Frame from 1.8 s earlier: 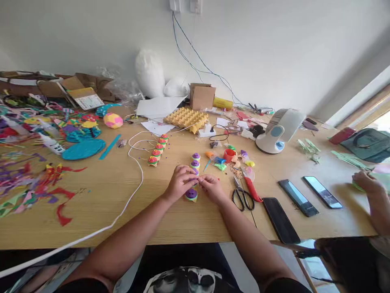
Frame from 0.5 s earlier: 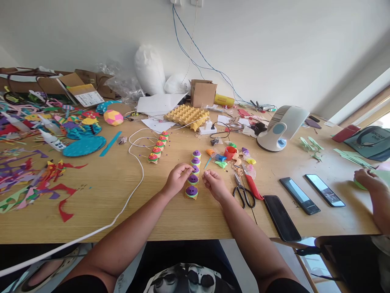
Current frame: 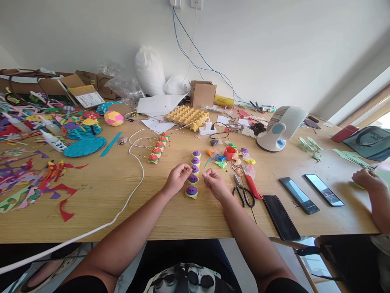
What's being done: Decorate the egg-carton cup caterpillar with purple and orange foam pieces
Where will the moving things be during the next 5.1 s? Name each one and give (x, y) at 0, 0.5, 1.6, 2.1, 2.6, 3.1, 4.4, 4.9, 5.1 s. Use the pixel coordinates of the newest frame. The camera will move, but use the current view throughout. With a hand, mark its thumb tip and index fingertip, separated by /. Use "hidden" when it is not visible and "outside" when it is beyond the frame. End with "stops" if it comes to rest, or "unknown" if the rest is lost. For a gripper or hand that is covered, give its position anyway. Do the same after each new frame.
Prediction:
left hand: (191, 169)/(191, 171) (191, 168)/(190, 167) (187, 165)/(188, 163) (187, 171)/(190, 167) (188, 171)/(190, 168) (188, 171)/(189, 167) (189, 168)/(185, 161) stops
right hand: (203, 173)/(208, 177) (205, 170)/(206, 177) (203, 173)/(204, 175) (200, 174)/(203, 184) (201, 175)/(200, 181) (202, 175)/(202, 178) (205, 170)/(208, 174) (206, 169)/(209, 178) (204, 171)/(205, 176)

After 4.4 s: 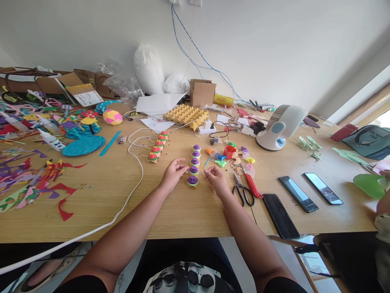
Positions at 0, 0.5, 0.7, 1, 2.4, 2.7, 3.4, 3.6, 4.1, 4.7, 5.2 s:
left hand: (189, 167)/(185, 160) (190, 168)/(186, 161) (190, 167)/(186, 161) (190, 167)/(186, 161) (189, 167)/(184, 160) (189, 167)/(185, 161) (189, 166)/(188, 167) (189, 166)/(188, 166) (189, 167)/(187, 165) (190, 169)/(188, 171) (188, 169)/(187, 172)
right hand: (204, 169)/(208, 173) (206, 168)/(209, 177) (204, 170)/(204, 174) (205, 168)/(203, 175) (201, 172)/(204, 175) (202, 172)/(205, 176) (204, 169)/(208, 180) (204, 169)/(207, 178) (201, 173)/(202, 175) (201, 173)/(201, 177) (198, 176)/(199, 179)

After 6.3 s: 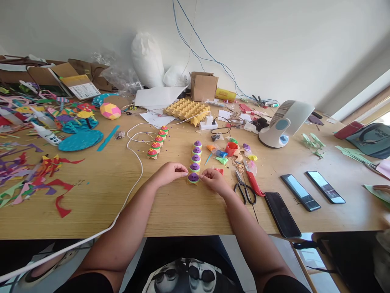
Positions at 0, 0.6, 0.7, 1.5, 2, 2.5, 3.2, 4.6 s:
right hand: (198, 176)/(202, 180) (201, 174)/(201, 177) (201, 175)/(201, 178) (200, 172)/(200, 176) (200, 172)/(201, 176) (200, 172)/(197, 174) (199, 175)/(194, 174) (200, 172)/(201, 175)

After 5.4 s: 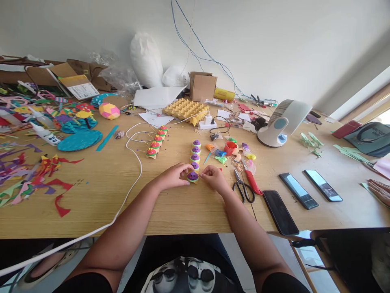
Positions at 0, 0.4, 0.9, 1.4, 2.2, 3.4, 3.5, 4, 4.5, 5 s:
right hand: (198, 173)/(204, 175) (202, 169)/(208, 176) (201, 171)/(203, 176) (196, 179)/(200, 180) (194, 179)/(199, 179) (193, 180)/(201, 179) (194, 181)/(201, 179) (196, 177)/(201, 177) stops

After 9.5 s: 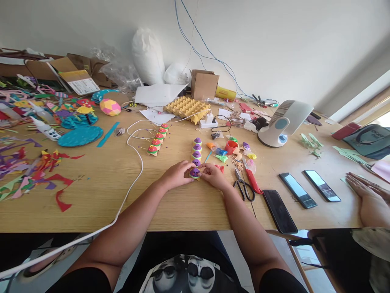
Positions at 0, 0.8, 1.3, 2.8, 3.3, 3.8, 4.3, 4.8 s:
left hand: (194, 180)/(197, 169) (195, 180)/(197, 168) (194, 175)/(198, 168) (194, 174)/(196, 168) (190, 165)/(192, 162) (188, 162)/(190, 158) (189, 163)/(192, 160) (182, 156)/(184, 151)
right hand: (197, 174)/(197, 169) (201, 170)/(200, 168) (198, 174)/(198, 168) (197, 174)/(197, 169) (208, 166)/(207, 162) (212, 158)/(211, 162) (210, 161)/(212, 160) (205, 164)/(206, 169)

